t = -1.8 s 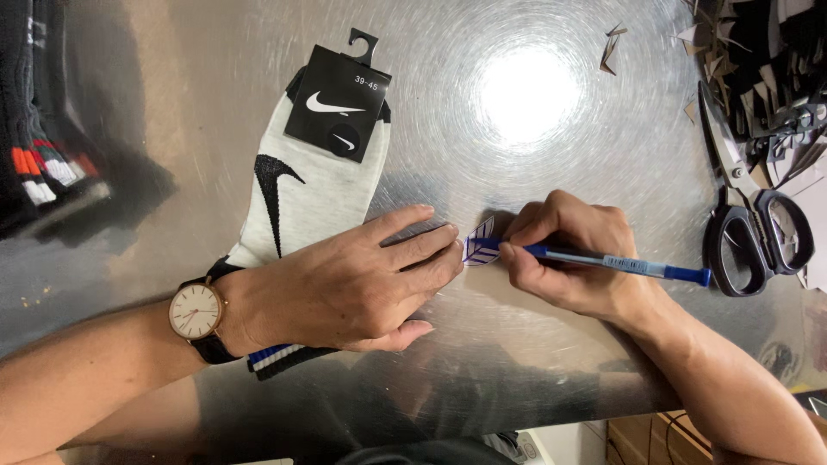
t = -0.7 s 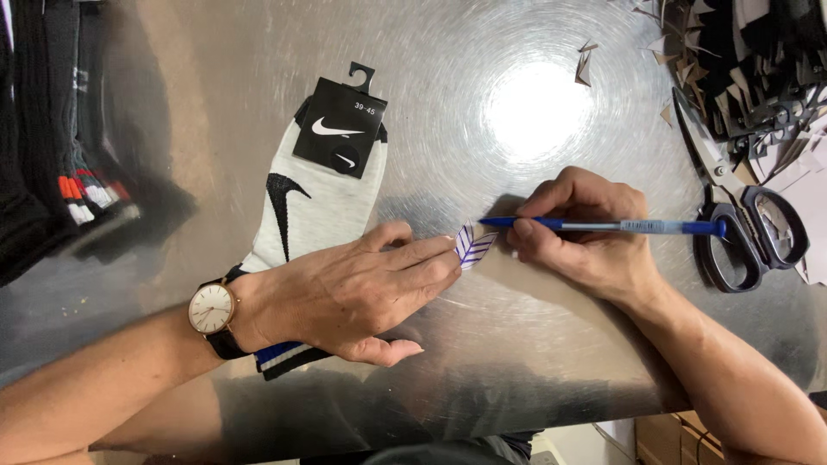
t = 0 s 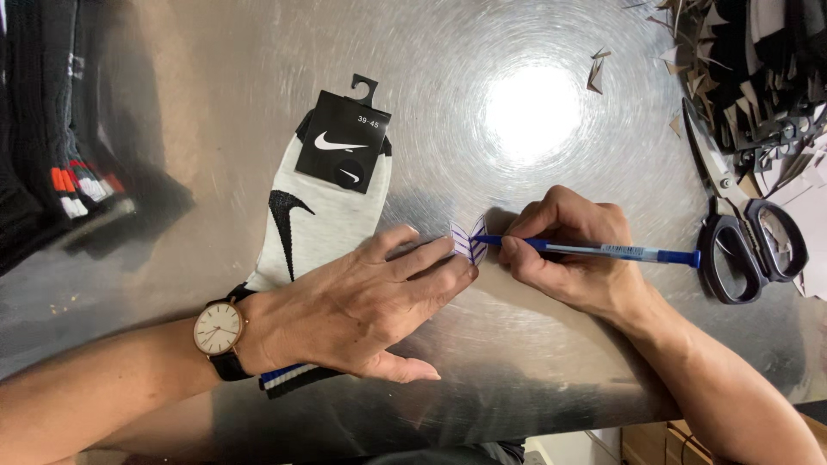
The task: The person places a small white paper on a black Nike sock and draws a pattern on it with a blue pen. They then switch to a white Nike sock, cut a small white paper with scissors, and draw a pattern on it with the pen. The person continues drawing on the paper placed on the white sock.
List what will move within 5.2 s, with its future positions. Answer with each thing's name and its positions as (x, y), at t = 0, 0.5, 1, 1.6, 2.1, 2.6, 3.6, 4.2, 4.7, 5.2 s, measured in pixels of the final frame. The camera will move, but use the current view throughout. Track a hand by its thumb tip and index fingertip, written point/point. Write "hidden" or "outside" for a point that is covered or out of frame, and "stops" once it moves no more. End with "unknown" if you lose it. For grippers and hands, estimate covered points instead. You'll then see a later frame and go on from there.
blue ballpoint pen: (585, 249) (586, 253) (589, 260) (589, 261) (588, 263) (588, 264) (589, 268) (599, 254) stops
left hand: (431, 384)/(458, 275) (429, 380)/(459, 275) (432, 376)/(454, 277) (432, 374)/(447, 279) (430, 379)/(454, 276) (426, 379)/(440, 291) (425, 378)/(437, 291) (426, 377)/(445, 282) (423, 376)/(445, 284) (423, 374)/(440, 288)
right hand: (509, 245)/(524, 241) (507, 251)/(523, 244) (508, 260)/(526, 255) (512, 266)/(530, 262) (509, 252)/(530, 244) (502, 249)/(531, 242) (506, 242)/(537, 236) (517, 231)/(544, 226) (513, 238)/(538, 234) (514, 238)/(542, 237)

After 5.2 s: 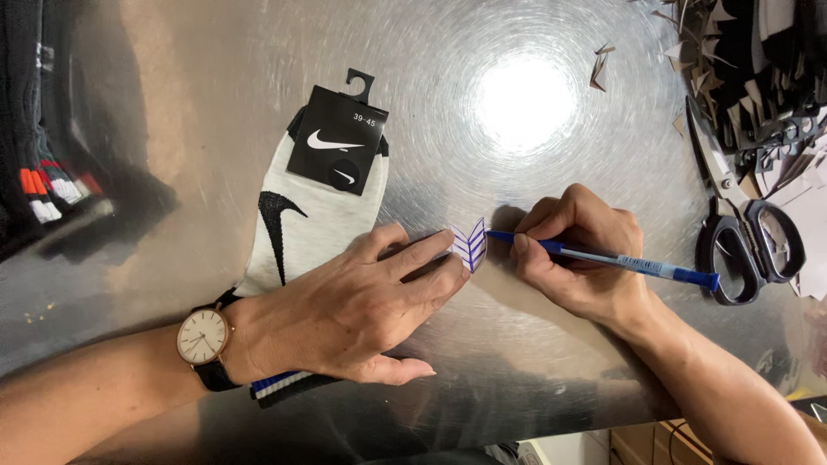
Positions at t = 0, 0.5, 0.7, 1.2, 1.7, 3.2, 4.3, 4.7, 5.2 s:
blue ballpoint pen: (602, 258) (604, 258) (607, 260) (603, 258) (601, 263) (596, 268) (615, 264) (588, 278) (595, 272)
small white paper cutout with blue stripes: (468, 245) (469, 243) (470, 243) (472, 244) (471, 240) (464, 237) (473, 266) stops
left hand: (420, 380)/(439, 292) (424, 380)/(444, 290) (422, 377)/(449, 282) (428, 383)/(455, 270) (428, 378)/(458, 264) (424, 380)/(452, 267) (426, 383)/(452, 283) stops
right hand: (516, 241)/(544, 240) (520, 240)/(546, 241) (521, 244)/(547, 247) (519, 244)/(544, 246) (516, 251)/(543, 251) (512, 258)/(537, 255) (525, 255)/(545, 252) (509, 272)/(530, 267) (508, 263)/(534, 257)

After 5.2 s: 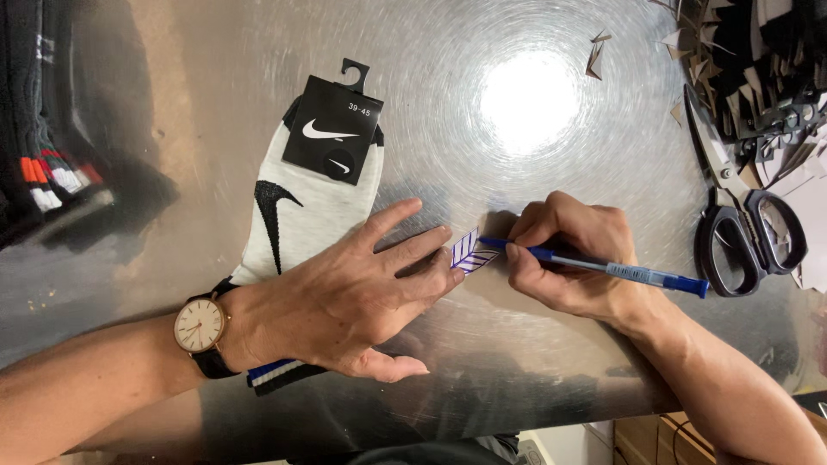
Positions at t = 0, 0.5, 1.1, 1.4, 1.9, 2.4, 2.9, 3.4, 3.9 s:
blue ballpoint pen: (592, 264) (595, 259) (594, 253) (608, 236) (589, 237) (590, 237) (582, 249) (576, 257) (573, 260)
small white paper cutout with blue stripes: (470, 254) (472, 253) (472, 251) (472, 242) stops
left hand: (422, 375)/(445, 274) (421, 377)/(442, 276) (422, 373)/(443, 274) (440, 377)/(434, 273) stops
right hand: (506, 256)/(532, 249) (509, 244)/(535, 240) (516, 233)/(537, 231) (525, 216)/(541, 214) (510, 214)/(532, 215) (510, 213)/(533, 214) (503, 225)/(527, 224) (495, 238)/(520, 234) (491, 246)/(516, 241)

